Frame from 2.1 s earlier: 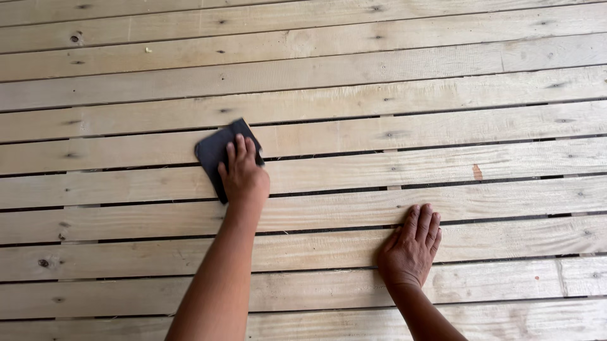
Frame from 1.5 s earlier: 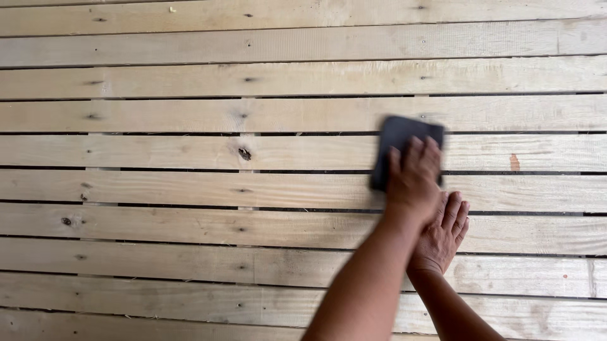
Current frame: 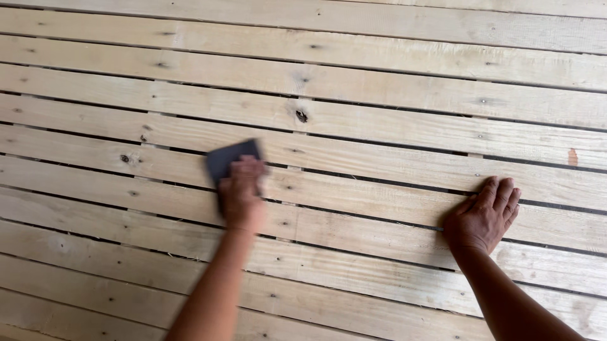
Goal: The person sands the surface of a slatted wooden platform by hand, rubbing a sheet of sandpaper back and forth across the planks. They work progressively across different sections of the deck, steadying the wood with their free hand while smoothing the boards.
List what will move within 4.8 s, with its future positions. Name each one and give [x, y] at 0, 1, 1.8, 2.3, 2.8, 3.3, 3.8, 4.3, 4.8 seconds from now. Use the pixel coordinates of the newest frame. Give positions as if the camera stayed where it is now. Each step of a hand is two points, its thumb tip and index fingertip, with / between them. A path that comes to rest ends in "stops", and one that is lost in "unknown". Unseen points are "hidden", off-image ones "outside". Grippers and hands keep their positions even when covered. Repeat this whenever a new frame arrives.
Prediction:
dark sandpaper sheet: [236, 176] [304, 188] [203, 169] [297, 184] [313, 182] [218, 173] [126, 186] [111, 182] [154, 185]
left hand: [248, 172]/[257, 167] [312, 208]/[324, 187] [214, 180]/[221, 156] [296, 200]/[317, 187] [321, 194]/[334, 169] [238, 175]/[237, 152] [156, 184]/[153, 163] [139, 183]/[133, 164] [160, 183]/[178, 184]
right hand: [472, 193]/[496, 176] [339, 209]/[370, 192] [344, 207]/[376, 190] [346, 207]/[372, 187] [344, 205]/[371, 185] [354, 205]/[375, 185] [349, 202]/[379, 185] [256, 209]/[273, 182] [258, 217]/[265, 188]

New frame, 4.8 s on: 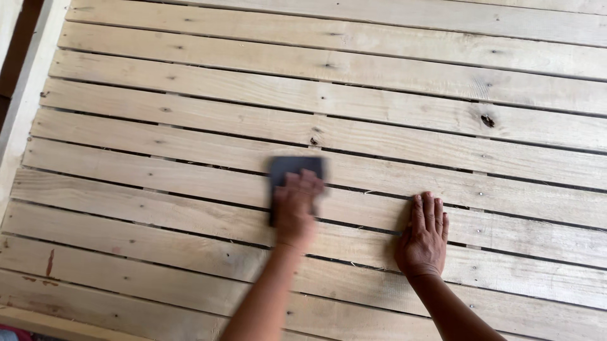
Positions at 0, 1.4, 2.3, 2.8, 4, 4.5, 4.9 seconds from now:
dark sandpaper sheet: [296, 190] [320, 179] [329, 177] [328, 175] [250, 187] [304, 187] [421, 207]
small pale wood splinter: [366, 191] [366, 191] [363, 187] [361, 186] [426, 148] stops
left hand: [305, 189]/[318, 190] [333, 197]/[340, 165] [339, 205]/[350, 169] [339, 205]/[350, 169] [279, 196]/[272, 170] [322, 197]/[333, 175] [427, 225]/[450, 207]
right hand: [411, 224]/[418, 195] [404, 211]/[402, 192] [373, 188]/[379, 193] [370, 185]/[374, 193] [460, 225]/[486, 208] [462, 227]/[483, 208] [456, 234]/[468, 208]

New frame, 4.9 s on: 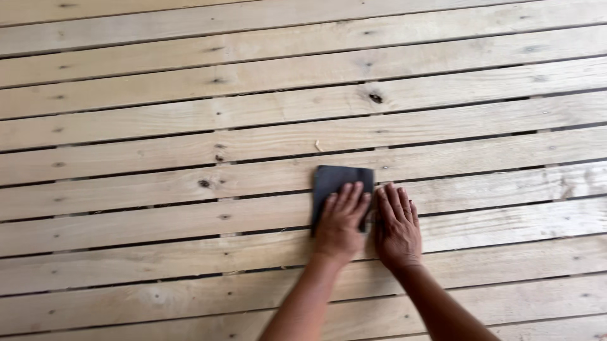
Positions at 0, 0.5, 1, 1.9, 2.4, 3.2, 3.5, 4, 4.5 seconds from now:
dark sandpaper sheet: [342, 200] [399, 201] [352, 208] [331, 172] [325, 174] [351, 234] [364, 158] [403, 160] [426, 177]
left hand: [352, 215]/[367, 193] [403, 209]/[419, 184] [367, 213]/[369, 188] [351, 187]/[350, 154] [343, 189]/[343, 156] [365, 252]/[369, 214] [380, 175]/[383, 142] [423, 179]/[424, 149] [435, 194]/[450, 167]
right hand: [381, 217]/[385, 190] [469, 209]/[498, 191] [462, 211]/[489, 192] stops

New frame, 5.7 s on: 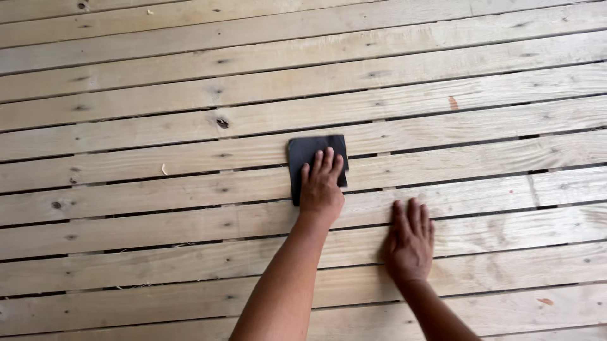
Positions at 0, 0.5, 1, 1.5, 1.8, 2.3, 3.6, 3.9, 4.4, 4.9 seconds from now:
dark sandpaper sheet: [318, 169] [322, 181] [347, 193] [363, 201] [360, 228] [356, 210] [315, 195] [310, 203] [309, 168] [340, 169]
left hand: [331, 186]/[338, 158] [339, 199]/[341, 168] [365, 213]/[369, 180] [380, 225]/[387, 193] [365, 245]/[385, 217] [364, 236]/[378, 201] [325, 217]/[336, 185] [316, 221]/[333, 188] [323, 187]/[332, 156] [354, 188]/[360, 158]
right hand: [396, 223]/[401, 199] [399, 223]/[410, 195] [400, 224]/[410, 199] [401, 225]/[411, 200] [399, 225]/[411, 199] [402, 224]/[411, 200] [404, 228]/[413, 201] [404, 226]/[412, 200] [405, 224]/[413, 199] [398, 222]/[406, 197]

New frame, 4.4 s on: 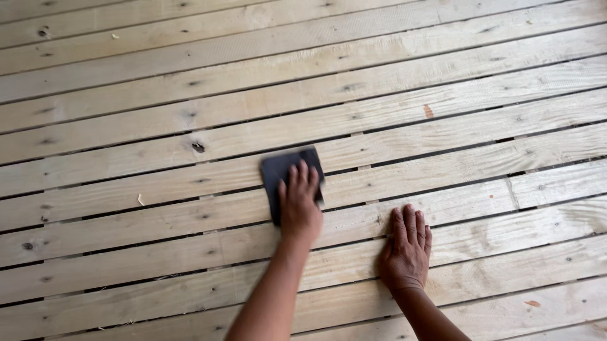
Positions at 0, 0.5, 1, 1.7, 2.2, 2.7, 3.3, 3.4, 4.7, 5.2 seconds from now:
dark sandpaper sheet: [292, 183] [324, 181] [363, 167] [399, 185] [418, 170] [438, 162] [442, 181] [434, 225] [486, 166] [526, 175]
left hand: [309, 200]/[315, 169] [340, 199]/[343, 168] [381, 183]/[382, 154] [414, 202]/[421, 167] [434, 190]/[442, 159] [454, 181]/[461, 153] [455, 204]/[465, 169] [444, 241]/[459, 208] [499, 184]/[505, 152] [536, 194]/[553, 167]
right hand: [393, 232]/[399, 206] [386, 230]/[392, 204] [448, 201]/[446, 176] [477, 192]/[481, 169] [479, 195]/[481, 172] [480, 199]/[482, 176] [477, 200]/[480, 177] [472, 200]/[476, 176] [584, 179]/[600, 151] [587, 182]/[604, 154]

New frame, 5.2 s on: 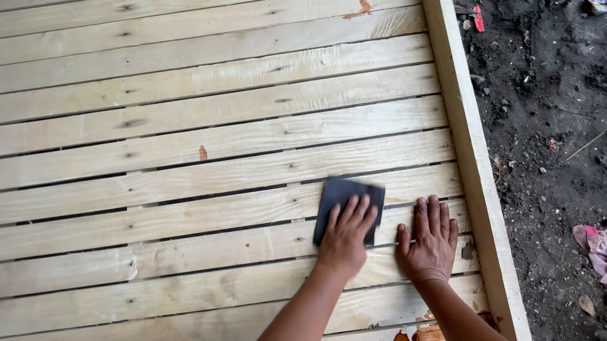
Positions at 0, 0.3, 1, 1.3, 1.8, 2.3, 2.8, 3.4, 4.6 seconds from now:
dark sandpaper sheet: [349, 212] [357, 214] [218, 188] [350, 159] [319, 157] [252, 168] [246, 161] [278, 155] [313, 190]
left hand: [353, 233]/[375, 206] [363, 235]/[383, 204] [251, 193]/[251, 166] [360, 174]/[371, 142] [330, 160]/[330, 136] [286, 165]/[277, 140] [272, 149]/[273, 145] [313, 151]/[310, 135] [342, 201]/[343, 170]
right hand: [403, 225]/[424, 196] [409, 227]/[424, 199] [410, 229]/[422, 201] [403, 231]/[419, 203] [402, 230]/[414, 203] [433, 196]/[423, 179] [449, 179]/[440, 164] [459, 185]/[456, 141] [463, 183]/[452, 145]

